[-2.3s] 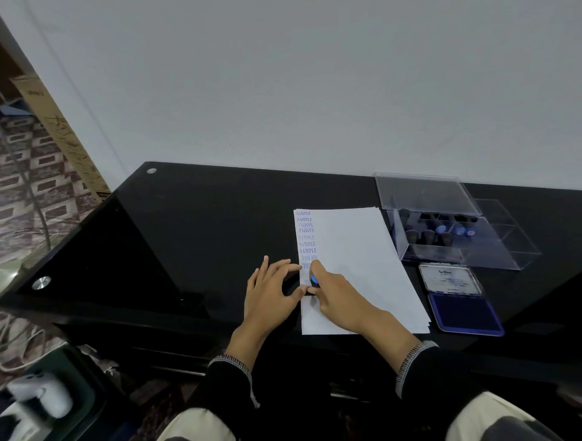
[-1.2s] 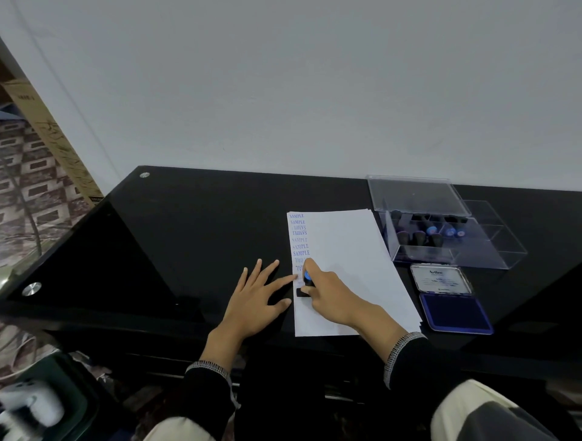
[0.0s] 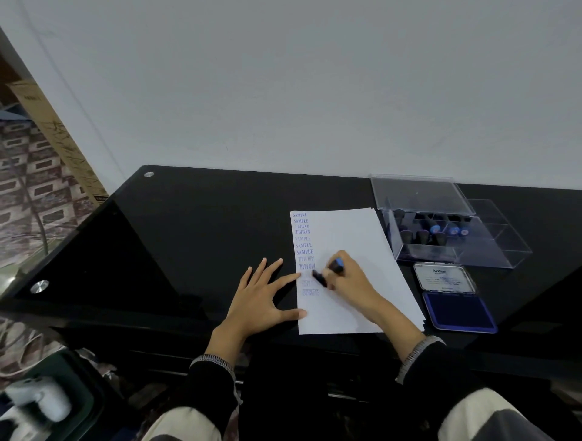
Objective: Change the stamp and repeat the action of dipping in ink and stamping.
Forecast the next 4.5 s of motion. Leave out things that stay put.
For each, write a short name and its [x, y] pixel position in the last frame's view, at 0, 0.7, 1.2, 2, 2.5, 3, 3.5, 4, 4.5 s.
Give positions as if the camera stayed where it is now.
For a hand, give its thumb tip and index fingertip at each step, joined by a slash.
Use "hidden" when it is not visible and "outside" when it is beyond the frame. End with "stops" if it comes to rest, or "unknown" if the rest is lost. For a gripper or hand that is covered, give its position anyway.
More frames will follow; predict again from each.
black rubber stamp with blue cap: [328, 272] [361, 260] [462, 272] [435, 203] [416, 213] [411, 215] stops
black rubber stamp with blue cap: [434, 231] [434, 231] [434, 231] [434, 231] [434, 231] [434, 231] [429, 187] [492, 277] [495, 292]
left hand: [305, 310]/[299, 270] [300, 294]/[300, 272] [382, 268]/[388, 259] [405, 267]/[406, 237] [403, 267]/[404, 237] [402, 267]/[404, 237] [401, 267]/[405, 237] [396, 268]/[395, 257] [438, 317]/[429, 285]
right hand: [324, 270]/[328, 270] [369, 260]/[361, 255] [472, 270]/[470, 271] [431, 198]/[435, 193] [419, 207]/[412, 207] [427, 217]/[442, 209] [426, 191]/[438, 184] [481, 267]/[483, 277] [477, 291]/[493, 301]

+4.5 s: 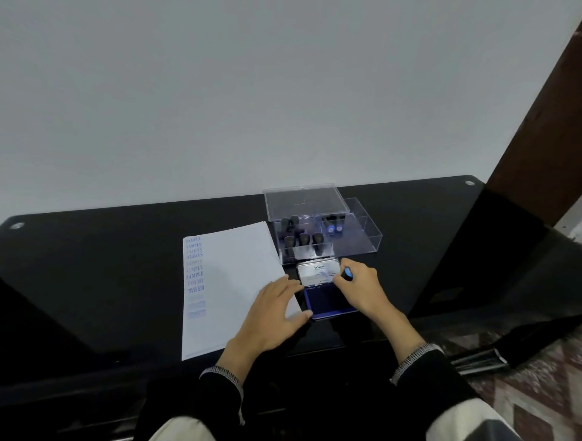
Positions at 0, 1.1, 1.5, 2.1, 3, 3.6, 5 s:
black rubber stamp with blue cap: [346, 275] [333, 283] [331, 283] [348, 271] [333, 271] [333, 270] [336, 287]
left hand: [309, 308]/[304, 281] [230, 283]/[236, 276] [188, 287]/[187, 276] [193, 287]/[189, 276] [194, 287]/[190, 276] [188, 284]/[190, 278] [185, 323]/[188, 311]
right hand: [338, 277]/[346, 283] [330, 282]/[331, 281] [330, 281]/[332, 279] [339, 264]/[347, 278] [328, 269]/[333, 271] [328, 269]/[333, 271] [334, 288]/[338, 290]

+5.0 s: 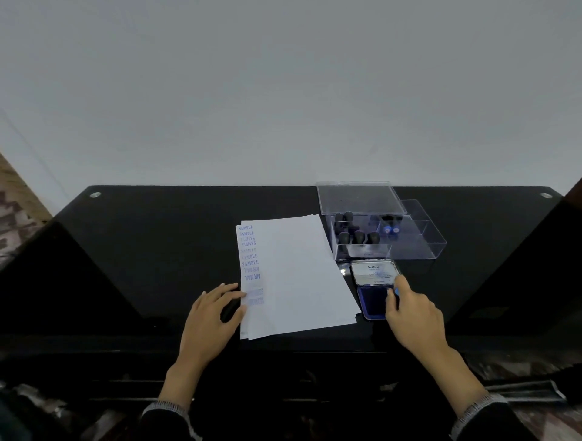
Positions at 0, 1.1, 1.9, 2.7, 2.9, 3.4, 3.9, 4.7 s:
black rubber stamp with blue cap: [396, 291] [257, 301] [256, 302] [271, 289] [296, 280] [306, 276] [321, 288] [415, 290]
stack of white stamped paper: [293, 273] [289, 273] [290, 272] [290, 272] [290, 272] [290, 271] [286, 269] [283, 263]
left hand: [244, 304]/[245, 293] [245, 317]/[243, 294] [239, 314]/[243, 294] [239, 314]/[243, 295] [240, 313]/[244, 293] [260, 329]/[243, 287] [253, 319]/[246, 288] [355, 308]/[352, 286]
right hand: [393, 291]/[397, 294] [248, 297]/[260, 296] [248, 301]/[256, 298] [268, 281]/[275, 291] [301, 270]/[297, 281] [311, 266]/[305, 278] [330, 279]/[323, 291] [401, 289]/[409, 293]

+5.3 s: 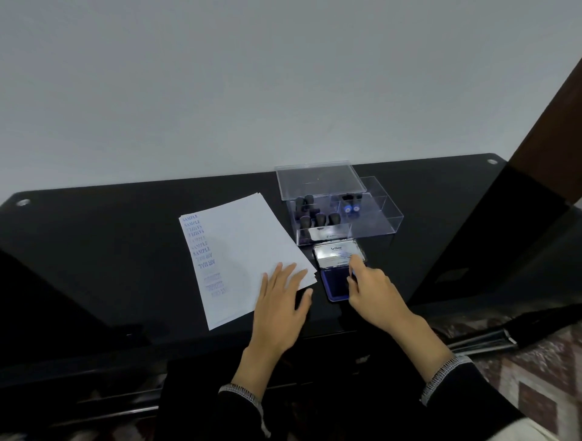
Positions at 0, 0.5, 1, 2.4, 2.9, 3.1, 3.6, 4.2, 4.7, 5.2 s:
black rubber stamp with blue cap: [352, 275] [351, 274] [352, 273] [217, 290] stops
left hand: [308, 287]/[306, 266] [210, 275]/[213, 261] [202, 284]/[201, 269] [200, 284]/[204, 272] [195, 282]/[199, 270] [190, 284]/[198, 272] stops
right hand: [351, 277]/[352, 272] [352, 281]/[350, 274] [351, 280]/[351, 275] [214, 288]/[216, 285] [216, 290]/[218, 286] [219, 290]/[218, 285] [224, 298]/[218, 290] [223, 295]/[216, 287] [222, 297]/[217, 289] [212, 297]/[213, 287]

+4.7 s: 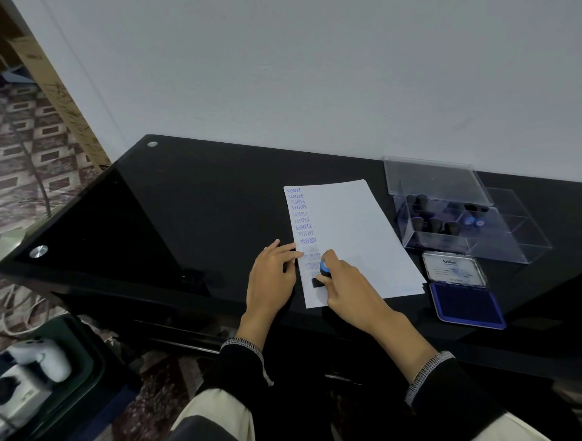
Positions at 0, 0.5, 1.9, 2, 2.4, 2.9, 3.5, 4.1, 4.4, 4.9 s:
black rubber stamp with blue cap: [322, 274] [322, 274] [387, 265] [388, 266] [412, 246] [493, 220] [441, 197] [440, 207] stops
left hand: [291, 258]/[300, 250] [291, 259]/[300, 250] [291, 258]/[300, 250] [291, 258]/[300, 250] [324, 253]/[337, 246] [384, 251]/[381, 238] [386, 251]/[382, 235] [384, 245]/[383, 236] [443, 201]/[446, 200] [430, 200]/[413, 190]
right hand: [322, 278]/[323, 270] [314, 276]/[319, 267] [384, 259]/[391, 261] [384, 261]/[390, 263] [413, 246]/[417, 238] [493, 220]/[499, 211] [438, 190]/[445, 190] [518, 195]/[507, 191] [529, 229]/[524, 213] [537, 229]/[533, 215]

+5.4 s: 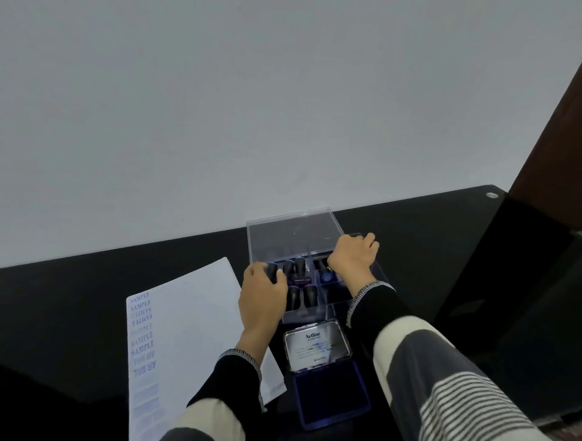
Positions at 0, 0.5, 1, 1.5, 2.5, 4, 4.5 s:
small black stamp with round blue base: [326, 269] [340, 290] [338, 364] [321, 371] [317, 377] [314, 381] [252, 347]
stack of white stamped paper: [195, 350] [195, 350] [195, 350] [195, 350] [196, 352] [181, 368] [180, 365]
left hand: [277, 268]/[267, 266] [258, 293]/[267, 288] [296, 419]/[289, 365] [303, 434]/[290, 366] [184, 364]/[161, 336] [266, 404]/[266, 372] outside/[127, 384]
right hand: [337, 256]/[345, 248] [339, 290]/[343, 292] [328, 364]/[335, 369] [317, 375]/[319, 371] [320, 377]/[319, 372] [318, 382]/[317, 374] [249, 347]/[251, 347]

